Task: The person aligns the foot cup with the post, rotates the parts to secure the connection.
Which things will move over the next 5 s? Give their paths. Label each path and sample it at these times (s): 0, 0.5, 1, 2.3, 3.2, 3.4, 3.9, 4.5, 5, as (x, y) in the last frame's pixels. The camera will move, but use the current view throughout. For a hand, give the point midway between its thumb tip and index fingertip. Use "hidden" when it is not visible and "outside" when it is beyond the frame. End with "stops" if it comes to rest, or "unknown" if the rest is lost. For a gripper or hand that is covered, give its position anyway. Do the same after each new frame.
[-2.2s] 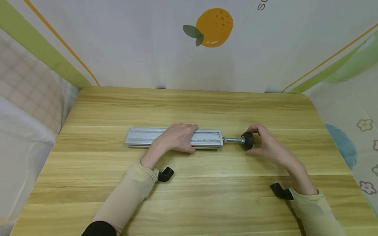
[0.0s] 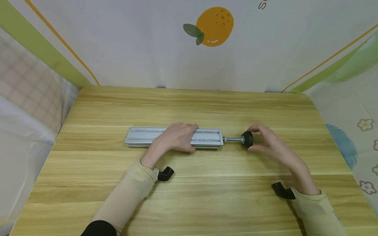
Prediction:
right hand: (245, 141) (246, 135) (245, 139) (245, 135) (244, 134) (243, 141) (244, 139) (244, 134) (244, 133)

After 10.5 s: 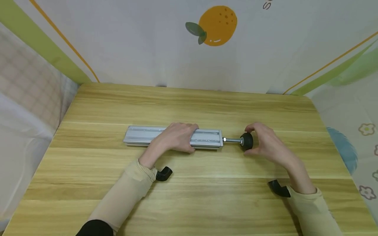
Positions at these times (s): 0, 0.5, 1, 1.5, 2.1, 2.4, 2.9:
right hand: (243, 143) (244, 138) (245, 134) (244, 144) (244, 137) (244, 135) (242, 138)

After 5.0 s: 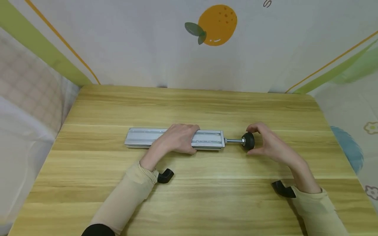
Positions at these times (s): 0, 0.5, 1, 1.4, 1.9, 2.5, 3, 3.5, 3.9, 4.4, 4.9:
right hand: (245, 143) (245, 137) (245, 134) (244, 142) (245, 137) (243, 139) (244, 141) (245, 135) (245, 143) (245, 140) (246, 136)

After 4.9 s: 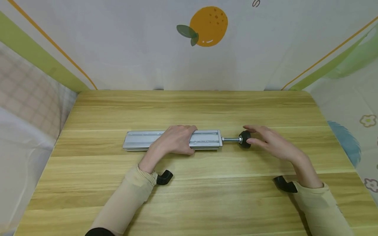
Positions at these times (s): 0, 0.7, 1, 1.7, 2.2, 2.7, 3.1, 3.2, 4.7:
right hand: (243, 134) (243, 139) (243, 135) (243, 142) (242, 136) (243, 132) (242, 141) stops

